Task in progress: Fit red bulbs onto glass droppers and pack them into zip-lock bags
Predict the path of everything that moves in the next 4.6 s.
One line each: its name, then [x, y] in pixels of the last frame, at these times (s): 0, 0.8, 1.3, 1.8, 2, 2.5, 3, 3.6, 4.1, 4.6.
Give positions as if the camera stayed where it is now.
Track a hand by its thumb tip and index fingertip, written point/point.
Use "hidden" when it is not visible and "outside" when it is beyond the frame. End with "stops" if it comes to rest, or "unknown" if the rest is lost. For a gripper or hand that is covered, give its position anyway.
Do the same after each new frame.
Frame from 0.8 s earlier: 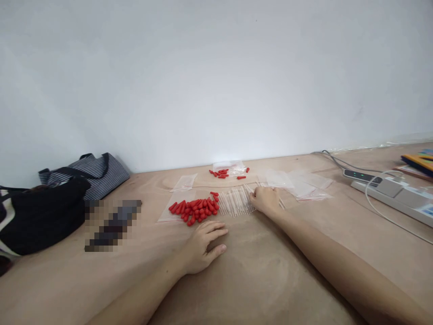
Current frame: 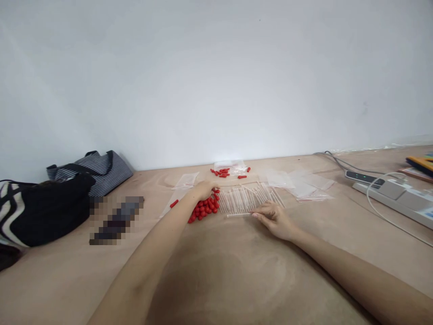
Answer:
glass dropper tube: [242, 215] [239, 221] [242, 218] [241, 220] [241, 221] [240, 223] [239, 224] [240, 227] [239, 222] [266, 194]
red rubber bulb: [216, 191] [219, 226] [224, 218] [224, 220] [225, 221] [224, 224] [224, 225] [225, 228] [223, 223] [257, 183]
left hand: [212, 191]/[220, 190] [221, 226]/[224, 220] [225, 221]/[228, 219] [227, 222]/[229, 220] [229, 222]/[231, 222] [229, 224]/[231, 226] [229, 226]/[231, 228] [232, 231]/[234, 229] [229, 224]/[230, 224] [224, 221]/[226, 216]
right hand: [254, 216]/[248, 218] [241, 225]/[238, 221] [245, 219]/[245, 223] [243, 223]/[239, 224] [243, 224]/[241, 227] [244, 224]/[239, 226] [240, 223]/[239, 230] [240, 225]/[241, 235] [239, 223]/[238, 229] [263, 194]/[262, 195]

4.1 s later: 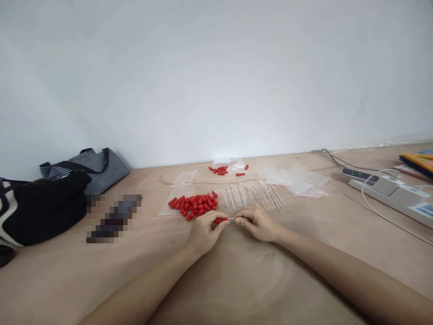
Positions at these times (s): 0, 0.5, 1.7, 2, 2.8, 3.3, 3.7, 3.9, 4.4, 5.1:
glass dropper tube: [237, 219] [263, 191] [264, 195] stops
red rubber bulb: [221, 220] [255, 181] [258, 185] stops
glass dropper tube: hidden hidden [248, 180] [249, 208] [240, 219] [240, 224] [240, 226] [240, 226] [239, 228] [249, 205]
red rubber bulb: hidden hidden [219, 195] [225, 224] [222, 221] [225, 226] [225, 228] [224, 229] [224, 231] [237, 196]
left hand: [227, 222]/[228, 221] [222, 219]/[224, 213] [220, 196]/[217, 199] [225, 227]/[226, 224] [227, 222]/[228, 224] [227, 227]/[228, 232] [228, 228]/[229, 234] [230, 229]/[230, 235] [230, 231]/[230, 236] [220, 218]/[220, 203]
right hand: [237, 220]/[236, 226] [261, 192]/[260, 193] [251, 183]/[251, 186] [257, 209]/[254, 211] [246, 224]/[243, 224] [248, 227]/[245, 229] [246, 227]/[243, 229] [245, 225]/[244, 231] [242, 225]/[246, 237] [253, 209]/[251, 211]

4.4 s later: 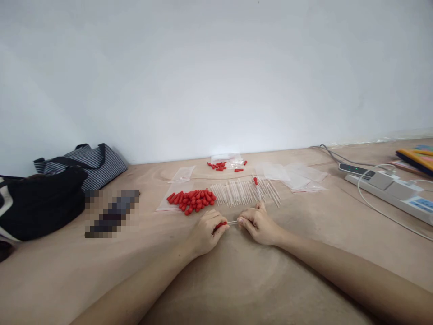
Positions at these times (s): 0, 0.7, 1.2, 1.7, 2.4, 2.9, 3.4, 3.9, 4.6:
glass dropper tube: [237, 222] [247, 200] [261, 189] hidden hidden hidden hidden hidden hidden
red rubber bulb: [221, 225] [234, 192] [254, 181] hidden hidden [253, 181] stops
glass dropper tube: hidden hidden hidden [241, 189] [247, 180] [246, 213] [240, 215] [240, 219] [238, 222]
red rubber bulb: hidden hidden hidden hidden [196, 206] [224, 219] [222, 214] [223, 220] [223, 224]
left hand: [228, 225]/[227, 230] [218, 212]/[218, 198] [213, 213]/[214, 206] [203, 205]/[200, 199] [202, 204]/[204, 199] [225, 220]/[227, 221] [226, 216]/[227, 216] [227, 220]/[229, 222] [230, 223]/[230, 226]
right hand: [239, 219]/[243, 231] [250, 204]/[248, 206] [262, 187]/[263, 189] [239, 186]/[244, 189] [248, 181]/[248, 184] [246, 215]/[241, 215] [240, 219]/[236, 220] [243, 221]/[235, 222] [238, 221]/[235, 225]

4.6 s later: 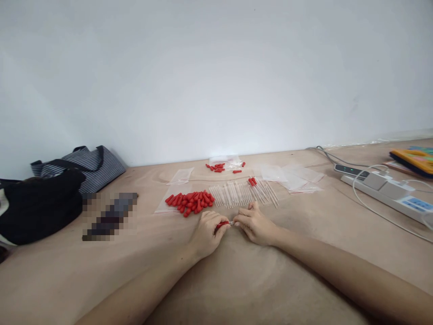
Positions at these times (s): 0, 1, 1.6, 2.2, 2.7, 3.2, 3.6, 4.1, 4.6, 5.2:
glass dropper tube: [237, 223] [253, 190] [253, 192] [253, 192] [253, 192] [253, 192] hidden hidden hidden hidden
red rubber bulb: [222, 225] [248, 181] [246, 181] [246, 181] [246, 181] [246, 181] [246, 181] [246, 181] [246, 181] hidden
glass dropper tube: hidden hidden [274, 193] [258, 197] [236, 215] [235, 219] [235, 221] [235, 222] [235, 219] [256, 189]
red rubber bulb: hidden hidden [196, 208] [220, 216] [217, 217] [217, 219] [218, 222] [218, 225] [218, 221] [249, 180]
left hand: [229, 225]/[229, 227] [206, 207]/[202, 202] [202, 207]/[200, 201] [219, 219]/[225, 218] [221, 218]/[223, 218] [223, 219]/[225, 221] [224, 223]/[226, 225] [227, 225]/[226, 229] [226, 223]/[225, 224] [205, 209]/[203, 203]
right hand: [237, 222]/[234, 226] [251, 191]/[251, 191] [271, 188]/[276, 195] [256, 198]/[255, 201] [241, 218]/[234, 218] [238, 223]/[233, 224] [245, 221]/[235, 224] [238, 222]/[237, 227] [240, 222]/[236, 223] [256, 190]/[254, 189]

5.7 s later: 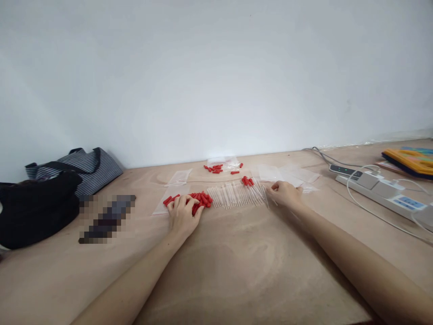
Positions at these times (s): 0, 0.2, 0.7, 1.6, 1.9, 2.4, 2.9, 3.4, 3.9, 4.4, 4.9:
glass dropper tube: [270, 193] [269, 194] [268, 193] [234, 218] [233, 220] [232, 222] [233, 222] [243, 199] [256, 190] hidden hidden
red rubber bulb: [196, 208] [194, 209] [216, 221] [217, 216] [216, 220] [218, 224] [217, 224] [230, 189] [249, 181] stops
glass dropper tube: hidden hidden hidden hidden hidden hidden hidden hidden hidden [266, 195] [258, 190]
red rubber bulb: hidden hidden hidden hidden hidden hidden hidden hidden [206, 214] [212, 218] [214, 218]
left hand: [201, 205]/[198, 204] [199, 205]/[198, 203] [214, 225]/[216, 223] [220, 218]/[222, 218] [221, 221]/[223, 222] [223, 224]/[224, 228] [223, 224]/[224, 227] [210, 212]/[207, 202] [208, 216]/[211, 215] [217, 220]/[217, 218] [218, 221]/[220, 214]
right hand: [267, 187]/[271, 192] [267, 192]/[271, 198] [269, 190]/[269, 194] [237, 223]/[230, 221] [236, 224]/[228, 223] [240, 222]/[231, 224] [233, 222]/[229, 225] [247, 201]/[248, 207] [257, 191]/[258, 196] [265, 194]/[272, 201] [261, 192]/[259, 193]

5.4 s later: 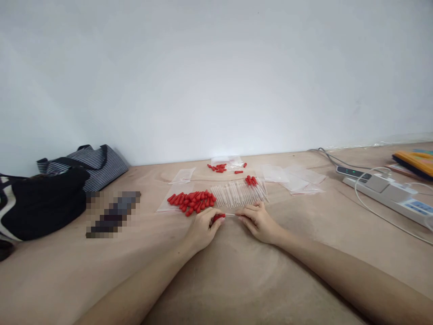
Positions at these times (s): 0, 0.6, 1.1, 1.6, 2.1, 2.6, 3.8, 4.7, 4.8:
glass dropper tube: [236, 215] [236, 220] [236, 222] [238, 219] [275, 192] [274, 192] [275, 197] stops
red rubber bulb: [219, 217] [220, 222] [221, 225] [223, 219] [268, 185] stops
glass dropper tube: hidden hidden hidden hidden hidden hidden [246, 214] [238, 218] [237, 218]
red rubber bulb: hidden hidden hidden hidden hidden [201, 207] [222, 222] [220, 216] [220, 217]
left hand: [223, 218]/[224, 218] [225, 222]/[226, 227] [227, 225]/[227, 230] [225, 220]/[228, 218] [207, 209]/[207, 204] [205, 207]/[205, 203] [220, 225]/[224, 219] [223, 218]/[225, 218] [223, 219]/[226, 220]
right hand: [241, 218]/[236, 218] [239, 221]/[235, 224] [237, 221]/[237, 226] [242, 221]/[236, 220] [273, 192]/[273, 191] [266, 189]/[268, 193] [251, 218]/[253, 220] [240, 219]/[238, 221] [240, 221]/[237, 223]

